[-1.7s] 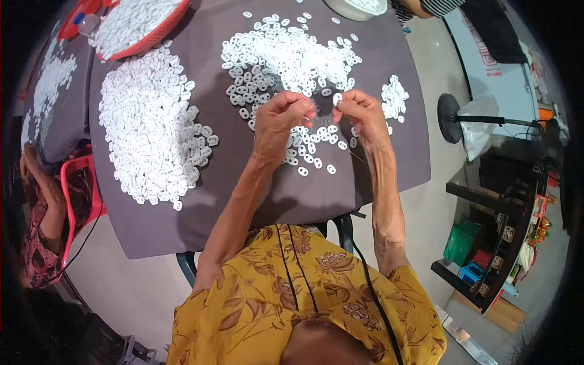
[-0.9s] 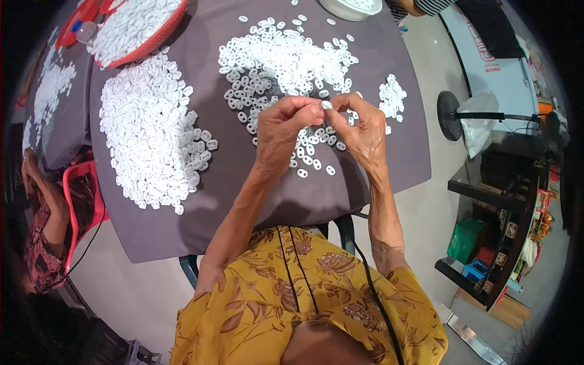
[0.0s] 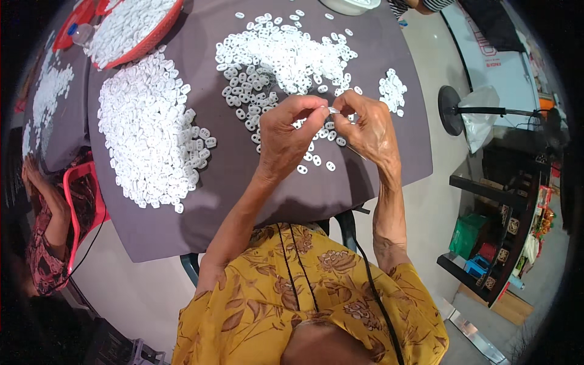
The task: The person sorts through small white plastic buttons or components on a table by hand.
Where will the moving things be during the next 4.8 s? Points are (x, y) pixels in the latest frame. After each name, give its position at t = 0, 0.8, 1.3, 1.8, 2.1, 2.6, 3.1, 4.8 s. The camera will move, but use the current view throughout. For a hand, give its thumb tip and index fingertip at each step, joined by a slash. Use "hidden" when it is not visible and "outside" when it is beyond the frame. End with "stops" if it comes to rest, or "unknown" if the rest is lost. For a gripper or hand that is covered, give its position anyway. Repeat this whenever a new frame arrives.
white oval plastic piece: (332, 110) (333, 100) (336, 94) (334, 90) (333, 90) (332, 90) (330, 92) (325, 110)
left hand: (322, 112)/(324, 103) (320, 102)/(325, 101) stops
right hand: (341, 115)/(343, 109) (331, 108)/(333, 90) (339, 99)/(335, 85) (340, 95)/(336, 83) (339, 95)/(336, 83) (337, 96)/(334, 84) (337, 98)/(334, 87) (320, 114)/(326, 96)

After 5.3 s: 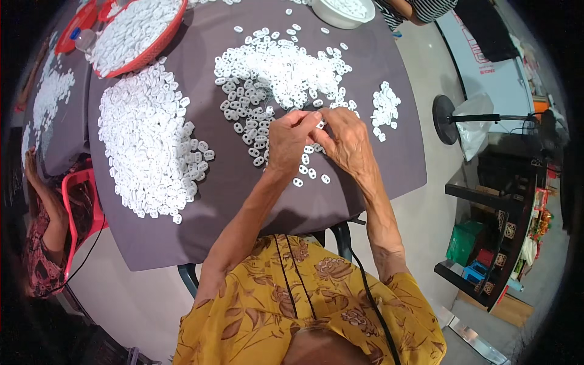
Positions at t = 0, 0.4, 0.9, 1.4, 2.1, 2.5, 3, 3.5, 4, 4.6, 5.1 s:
right hand: (316, 128)/(323, 113) (317, 130)/(325, 123) (316, 130)/(328, 127) (316, 131)/(325, 123) (318, 131)/(331, 129) (318, 133)/(331, 131) (317, 136)/(329, 130) (316, 134)/(327, 130) (317, 134)/(330, 133) (327, 127)/(328, 124) (323, 121)/(322, 128)

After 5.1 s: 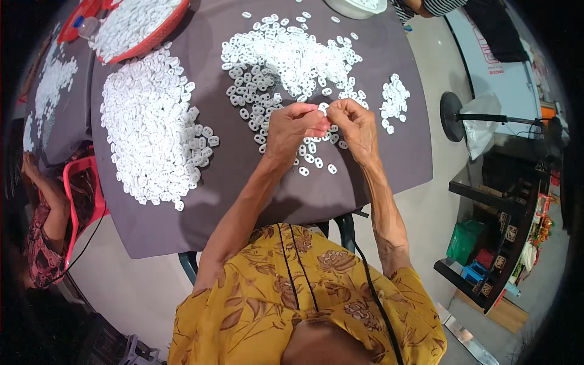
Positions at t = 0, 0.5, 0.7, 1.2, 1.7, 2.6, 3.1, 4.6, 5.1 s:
white oval plastic piece: (323, 109) (325, 110) (324, 110) (319, 115) (164, 124) hidden hidden hidden hidden
left hand: (320, 112)/(322, 112) (322, 118)/(325, 121) (325, 119)/(326, 121) (320, 126)/(319, 129) (158, 132)/(163, 127) (318, 136)/(320, 144) (278, 98)/(270, 93) (310, 100)/(312, 98) (318, 103)/(320, 100)
right hand: (331, 110)/(330, 116) (332, 111)/(331, 118) (332, 110)/(330, 116) (329, 114)/(325, 121) (348, 113)/(344, 113) (332, 138)/(330, 136) (338, 125)/(336, 125) (327, 101)/(324, 99) (337, 108)/(332, 104)

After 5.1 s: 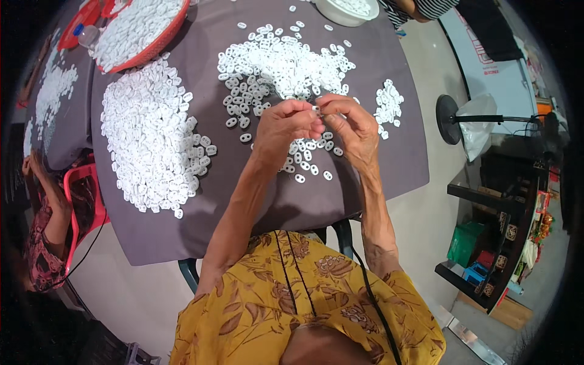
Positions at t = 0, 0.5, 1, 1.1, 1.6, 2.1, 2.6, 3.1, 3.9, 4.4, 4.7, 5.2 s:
white oval plastic piece: (316, 109) (319, 110) (322, 113) (323, 112) (324, 112) (326, 113) (326, 119) (328, 116) hidden hidden hidden hidden
white oval plastic piece: hidden hidden hidden hidden hidden hidden hidden hidden hidden (321, 105) (335, 96) (336, 99)
left hand: (312, 111)/(314, 108) (319, 112)/(323, 113) (321, 112)/(324, 111) (324, 114)/(325, 113) (324, 113)/(325, 112) (326, 116)/(328, 116) (324, 118)/(329, 120) (323, 111)/(328, 116) (262, 91)/(265, 91) (280, 97)/(283, 97) (299, 104)/(303, 104) (322, 110)/(325, 109)
right hand: (331, 116)/(325, 111) (330, 110)/(327, 107) (336, 112)/(333, 110) (336, 111)/(333, 111) (337, 113)/(333, 111) (337, 112)/(334, 112) (338, 117)/(329, 112) (335, 117)/(334, 118) (336, 102)/(333, 98) (326, 105)/(327, 100) (336, 101)/(335, 96) (342, 103)/(336, 90)

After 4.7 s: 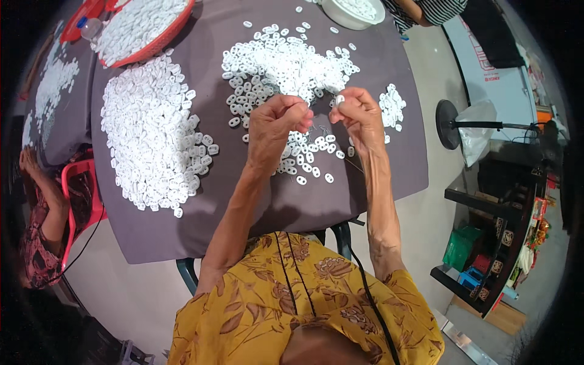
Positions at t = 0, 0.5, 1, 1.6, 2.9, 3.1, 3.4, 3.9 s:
white oval plastic piece: (339, 99) (341, 103) (336, 106) (336, 109) stops
left hand: (304, 106)/(307, 107) (327, 114)/(331, 112) (327, 115)/(331, 114) (327, 116)/(332, 118) stops
right hand: (340, 105)/(339, 100) (347, 107)/(341, 94) (342, 111)/(336, 98) (341, 114)/(334, 101) (339, 117)/(335, 106) (337, 119)/(332, 107) (336, 118)/(331, 107) (341, 113)/(337, 104)

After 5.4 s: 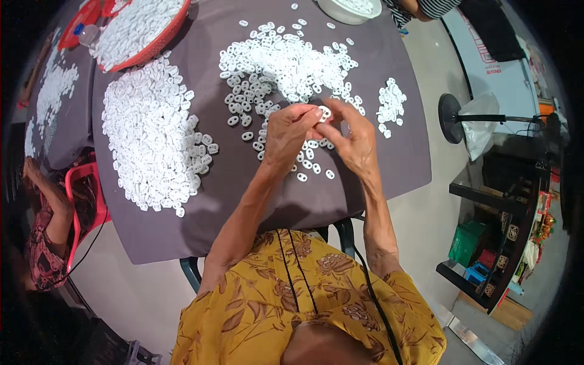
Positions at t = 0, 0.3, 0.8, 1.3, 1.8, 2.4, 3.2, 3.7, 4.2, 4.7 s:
white oval plastic piece: (324, 113) (323, 116) (322, 120) (323, 128) (325, 122) (322, 120) (324, 124) (328, 127) (330, 131) (316, 116)
left hand: (320, 111)/(325, 114) (315, 106)/(322, 117) (319, 111)/(325, 113) (318, 118)/(319, 113) (318, 110)/(324, 117) (317, 112)/(322, 121) (318, 115)/(323, 122) (321, 118)/(325, 124) (324, 123)/(329, 129) (310, 115)/(315, 121)
right hand: (327, 121)/(328, 108) (323, 124)/(327, 106) (322, 121)/(321, 105) (318, 136)/(321, 113) (321, 128)/(324, 110) (320, 128)/(324, 111) (318, 130)/(328, 120) (322, 130)/(335, 129) (325, 134)/(338, 132) (321, 127)/(326, 116)

